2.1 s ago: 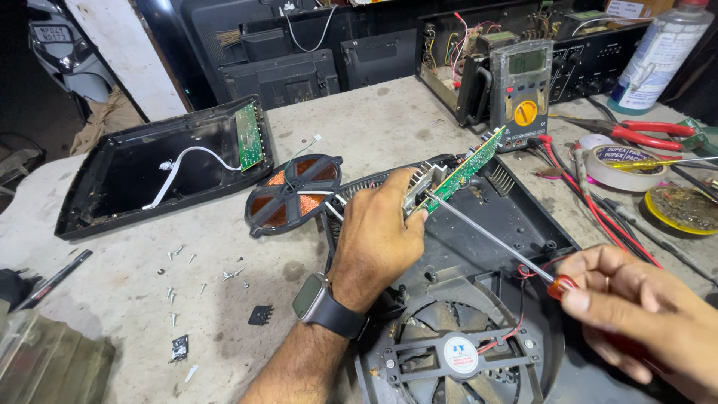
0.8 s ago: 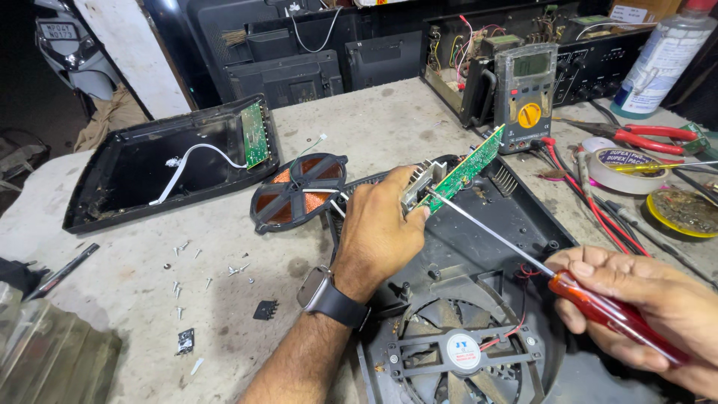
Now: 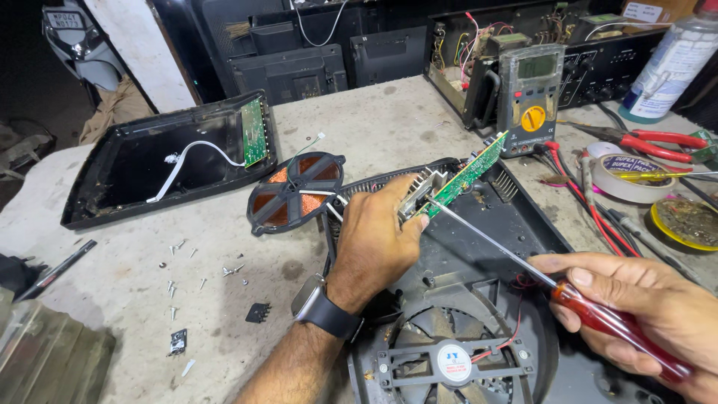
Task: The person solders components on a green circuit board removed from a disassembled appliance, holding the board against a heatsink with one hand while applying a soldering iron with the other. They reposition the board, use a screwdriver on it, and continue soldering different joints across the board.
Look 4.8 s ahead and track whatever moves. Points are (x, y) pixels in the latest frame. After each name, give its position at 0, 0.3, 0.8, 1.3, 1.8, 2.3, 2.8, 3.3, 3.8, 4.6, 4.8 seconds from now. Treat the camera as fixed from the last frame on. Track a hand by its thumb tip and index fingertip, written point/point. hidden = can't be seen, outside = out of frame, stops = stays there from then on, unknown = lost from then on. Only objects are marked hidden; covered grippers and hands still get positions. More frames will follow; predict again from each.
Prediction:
green circuit board with heatsink: (454, 184) (458, 186) (454, 184) (460, 187) (437, 181) stops
red-handled screwdriver: (564, 294) (556, 297) (527, 277) (565, 301) (634, 200) (621, 212) (621, 212) (621, 212) hidden hidden hidden
left hand: (421, 220)/(420, 181) (424, 217)/(420, 177) (423, 218)/(416, 181) (428, 223)/(419, 183) (406, 210)/(393, 166) (402, 210)/(393, 168) (396, 205)/(402, 166) (404, 200)/(406, 162) stops
right hand: (577, 276)/(536, 272) (571, 306)/(546, 283) (553, 323)/(521, 271) (581, 314)/(550, 291) (630, 227)/(631, 195) (625, 251)/(631, 223) (648, 252)/(647, 226) (636, 228)/(624, 205) (585, 232)/(572, 211) (585, 226)/(570, 203) (583, 226)/(565, 204)

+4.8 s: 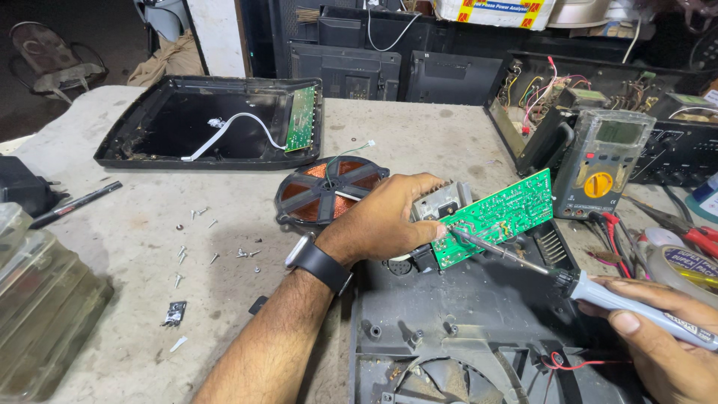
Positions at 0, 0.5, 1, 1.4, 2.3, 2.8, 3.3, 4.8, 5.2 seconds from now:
soldering iron with grey-blue handle: (572, 283) (568, 288) (564, 290) (563, 295) (575, 296) (568, 297) stops
right hand: (624, 317)/(608, 286) (612, 321)/(604, 291) (604, 325)/(603, 293) (605, 331)/(604, 298) (625, 335)/(615, 302) (613, 333)/(607, 302) (608, 335)/(601, 304) (606, 338)/(613, 309) (605, 335)/(611, 307)

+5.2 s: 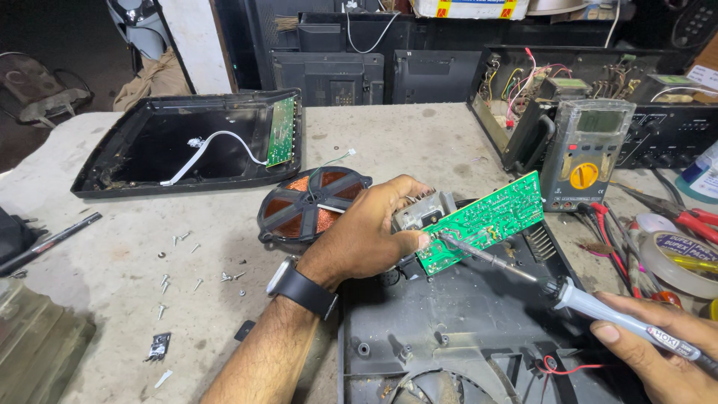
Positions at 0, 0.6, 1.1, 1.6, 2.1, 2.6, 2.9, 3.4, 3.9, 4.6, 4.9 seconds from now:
soldering iron with grey-blue handle: (559, 292) (560, 291) (558, 291) (569, 293) (642, 266) (598, 235) (595, 233) (570, 181) (584, 221) (574, 232) (584, 233)
left hand: (424, 239)/(434, 198) (424, 240)/(434, 199) (423, 241)/(424, 191) (424, 241)/(422, 183) (426, 240)/(425, 183) (429, 239)/(426, 183) (429, 240)/(428, 182) (428, 239)/(427, 183) (429, 238)/(426, 183) (428, 234)/(426, 191) (428, 235)/(425, 192)
right hand: (602, 327)/(606, 299) (604, 328)/(607, 299) (602, 328)/(606, 299) (618, 334)/(614, 301) (699, 302)/(688, 284) (667, 242)/(646, 241) (664, 241)/(642, 241) (624, 166)/(616, 163) (635, 221)/(626, 202) (629, 246)/(614, 225) (641, 244)/(622, 227)

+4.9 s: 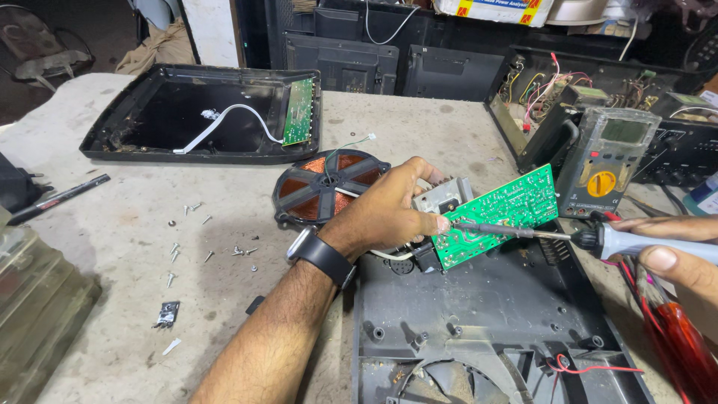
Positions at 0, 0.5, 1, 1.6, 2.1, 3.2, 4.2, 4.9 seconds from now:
green circuit board with heatsink: (482, 218) (482, 217) (482, 217) (481, 216) (480, 215) (479, 218) (416, 216) (478, 214)
soldering iron with grey-blue handle: (596, 240) (590, 240) (591, 236) (587, 237) (592, 253) outside outside outside
left hand: (444, 228)/(443, 185) (445, 227)/(445, 184) (446, 226)/(445, 184) (446, 224)/(443, 185) (444, 223)/(443, 185) (432, 231)/(436, 192) (374, 223)/(375, 191) (434, 224)/(436, 189)
right hand: (654, 254)/(635, 238) (648, 255)/(630, 235) (650, 251)/(634, 235) (642, 252)/(630, 232) (649, 276)/(640, 247) outside outside outside

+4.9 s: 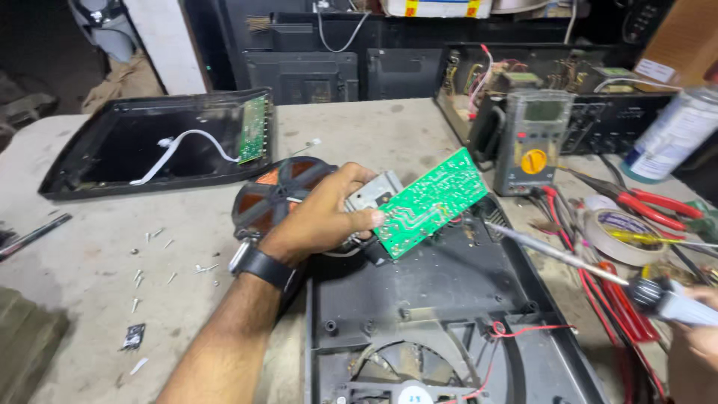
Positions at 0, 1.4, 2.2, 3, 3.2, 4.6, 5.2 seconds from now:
green circuit board with heatsink: (420, 204) (421, 205) (420, 204) (413, 202) (414, 193) (407, 189) (407, 189)
soldering iron with grey-blue handle: (656, 296) (512, 227) (521, 226) (532, 209) (531, 201) (489, 173) (485, 171)
left hand: (380, 219)/(380, 186) (386, 218)/(384, 186) (388, 214)/(384, 185) (378, 206)/(372, 189) (400, 243)/(361, 198) (406, 234)/(360, 198) (406, 235)/(359, 199)
right hand: (684, 304)/(664, 290) (549, 226)/(545, 228) (558, 227)/(555, 229) (571, 211)/(564, 217) (572, 197)/(562, 207) (521, 155)/(520, 161) (517, 155)/(514, 162)

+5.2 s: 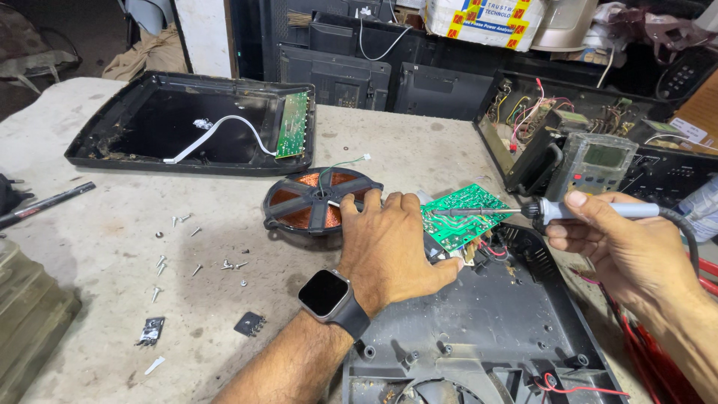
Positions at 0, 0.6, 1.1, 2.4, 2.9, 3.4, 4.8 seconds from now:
green circuit board with heatsink: (461, 217) (463, 217) (464, 216) (474, 229) stops
soldering iron with grey-blue handle: (538, 210) (530, 180) (528, 178) (569, 201) (558, 189) (556, 184) (528, 168)
left hand: (454, 265)/(405, 218) (453, 268)/(405, 220) (451, 272)/(408, 213) (449, 291)/(425, 215) (447, 292)/(431, 215) (447, 291)/(431, 215) (443, 285)/(429, 218)
right hand: (579, 199)/(573, 205) (568, 160)/(564, 160) (562, 164)/(560, 156) (609, 177)/(610, 191) (595, 162)/(604, 178) (589, 156)/(604, 173) (553, 138)/(564, 139)

